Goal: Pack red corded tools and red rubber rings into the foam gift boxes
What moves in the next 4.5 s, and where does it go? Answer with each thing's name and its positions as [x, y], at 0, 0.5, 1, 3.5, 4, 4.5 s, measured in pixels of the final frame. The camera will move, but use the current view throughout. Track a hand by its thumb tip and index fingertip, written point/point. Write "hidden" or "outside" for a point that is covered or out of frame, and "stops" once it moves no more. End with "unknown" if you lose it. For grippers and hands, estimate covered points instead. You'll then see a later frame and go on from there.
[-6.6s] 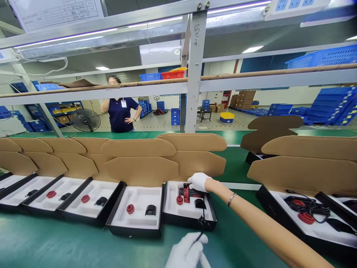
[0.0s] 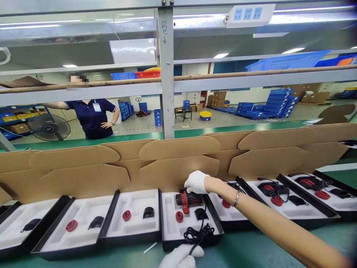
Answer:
right hand: [191, 190]/[191, 190] [191, 200]/[185, 192] [222, 212]/[218, 201] unknown

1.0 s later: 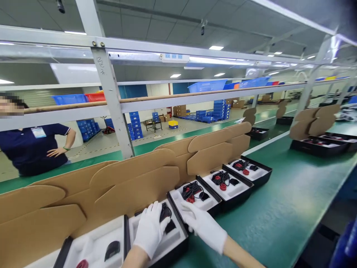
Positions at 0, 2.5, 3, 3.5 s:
red and black corded tool: [160, 214] hidden hidden outside

